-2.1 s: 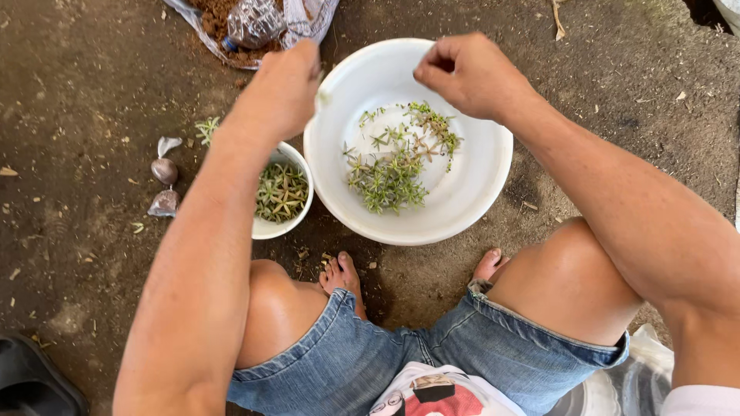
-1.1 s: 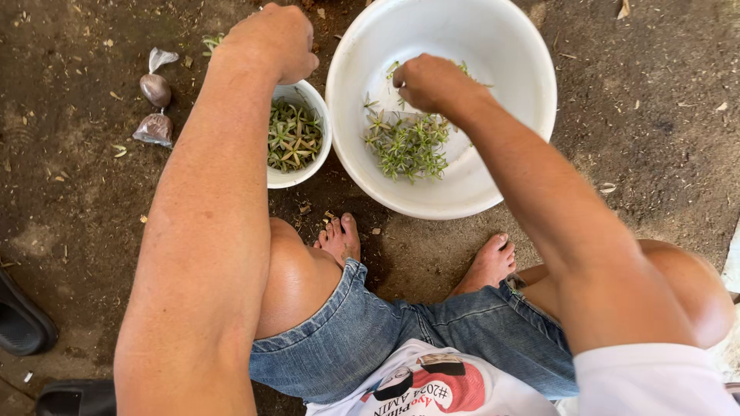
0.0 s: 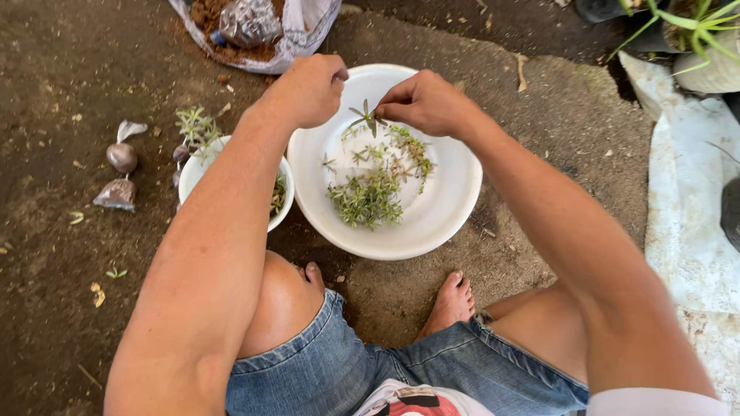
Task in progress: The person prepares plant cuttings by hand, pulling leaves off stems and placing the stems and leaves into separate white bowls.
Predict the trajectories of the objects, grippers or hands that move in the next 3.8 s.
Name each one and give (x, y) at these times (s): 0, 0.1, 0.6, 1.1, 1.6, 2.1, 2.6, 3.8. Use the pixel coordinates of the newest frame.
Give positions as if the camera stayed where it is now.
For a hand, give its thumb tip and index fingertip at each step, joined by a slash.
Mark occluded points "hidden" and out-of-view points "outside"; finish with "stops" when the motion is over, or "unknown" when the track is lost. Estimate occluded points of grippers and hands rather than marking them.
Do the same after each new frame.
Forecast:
star-shaped leafy cutting: (367, 117) (384, 101) (477, 73) (481, 55) (495, 54) (497, 56) (487, 56) (480, 64)
left hand: (336, 89)/(337, 83) (368, 59)/(368, 63) (483, 90)/(483, 60) (478, 60)/(474, 50) (440, 48)/(454, 37) (483, 60)/(475, 57) (480, 46)/(479, 55) (471, 47)/(470, 65)
right hand: (382, 114)/(377, 113) (401, 100)/(395, 101) (493, 76)/(484, 78) (488, 77)/(482, 57) (505, 62)/(499, 43) (510, 58)/(502, 33) (505, 57)/(493, 45) (495, 60)/(489, 44)

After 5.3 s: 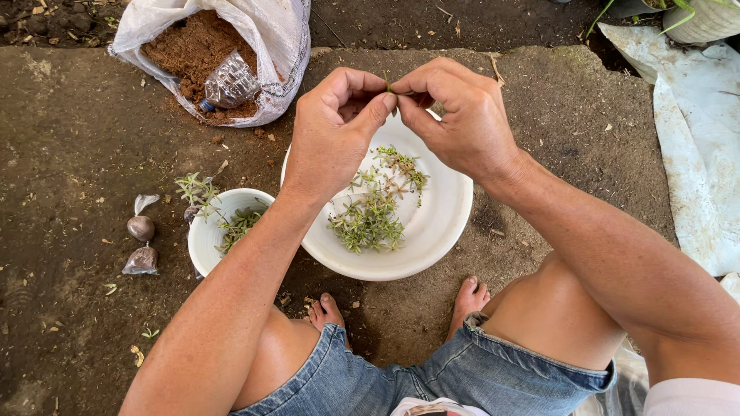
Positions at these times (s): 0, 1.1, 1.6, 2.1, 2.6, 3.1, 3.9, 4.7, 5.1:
left hand: (392, 101)/(390, 95) (383, 95)/(384, 87) (385, 93)/(387, 87) (384, 90)/(386, 81) (379, 91)/(380, 90) (379, 99)/(376, 100) (377, 93)/(368, 90) (368, 94)/(373, 74) (265, 166)/(273, 158)
right hand: (401, 98)/(401, 87) (400, 95)/(398, 85) (404, 87)/(402, 85) (407, 89)/(398, 83) (396, 95)/(396, 82) (396, 98)/(397, 88) (392, 100)/(391, 85) (396, 85)/(385, 89) (385, 143)/(391, 140)

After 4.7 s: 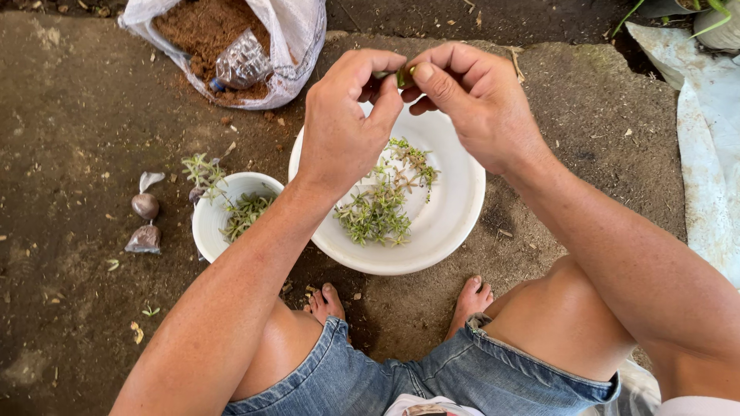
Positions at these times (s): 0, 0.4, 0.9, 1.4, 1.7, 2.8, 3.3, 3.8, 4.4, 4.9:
small narrow-leaved cutting: hidden (347, 180) (347, 180) (350, 181) (351, 181) (462, 92) (453, 79) (443, 77) (434, 79) (422, 85)
left hand: (391, 79)/(399, 58) (275, 148)/(283, 140) (204, 212)/(219, 190) (254, 191)/(257, 180) (264, 185)/(268, 174) (449, 104)/(449, 87) (429, 87)/(428, 78) (427, 86)/(424, 76) (420, 88)/(408, 87) (412, 85)/(398, 89)
right hand: (421, 71)/(408, 74) (400, 132)/(405, 129) (377, 160)/(388, 157) (363, 180)/(355, 181) (363, 178)/(361, 178) (458, 94)/(477, 75) (438, 106)/(451, 50) (443, 86)/(443, 76) (439, 81)/(446, 75) (431, 89)/(428, 76)

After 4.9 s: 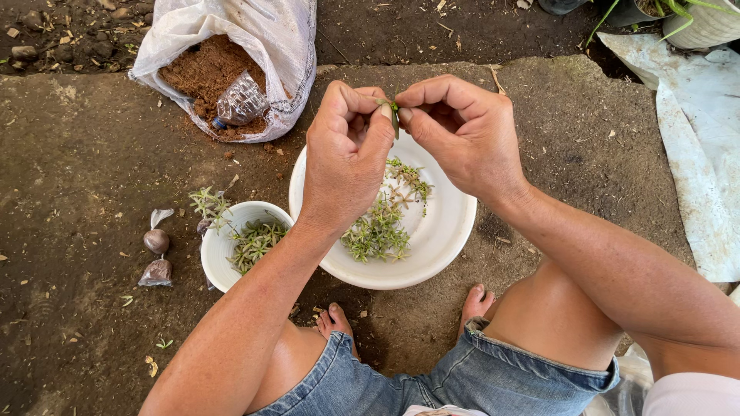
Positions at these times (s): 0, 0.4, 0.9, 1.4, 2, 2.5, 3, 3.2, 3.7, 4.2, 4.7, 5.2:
small dark green sprig: (320, 213) (320, 213) (320, 213) (320, 213) (320, 213) (320, 213) (320, 213) (320, 212) (333, 161) (420, 117) (415, 116) (413, 109)
left hand: (389, 111)/(377, 115) (388, 116)/(379, 115) (389, 120)/(379, 116) (387, 119)/(377, 115) (263, 194)/(268, 189) (231, 224)/(234, 205) (267, 204)/(264, 196) (280, 203)/(277, 191) (312, 165)/(308, 149) (432, 149)/(399, 105) (422, 121)/(416, 103) (413, 115)/(413, 98)
right hand: (408, 113)/(403, 102) (404, 120)/(404, 103) (406, 116)/(401, 109) (407, 112)/(399, 110) (398, 167)/(401, 165) (357, 191)/(359, 183) (329, 224)/(329, 209) (331, 213)/(333, 211) (339, 146)/(338, 142) (427, 84)/(431, 77) (429, 100)/(437, 89) (427, 117)/(426, 78)

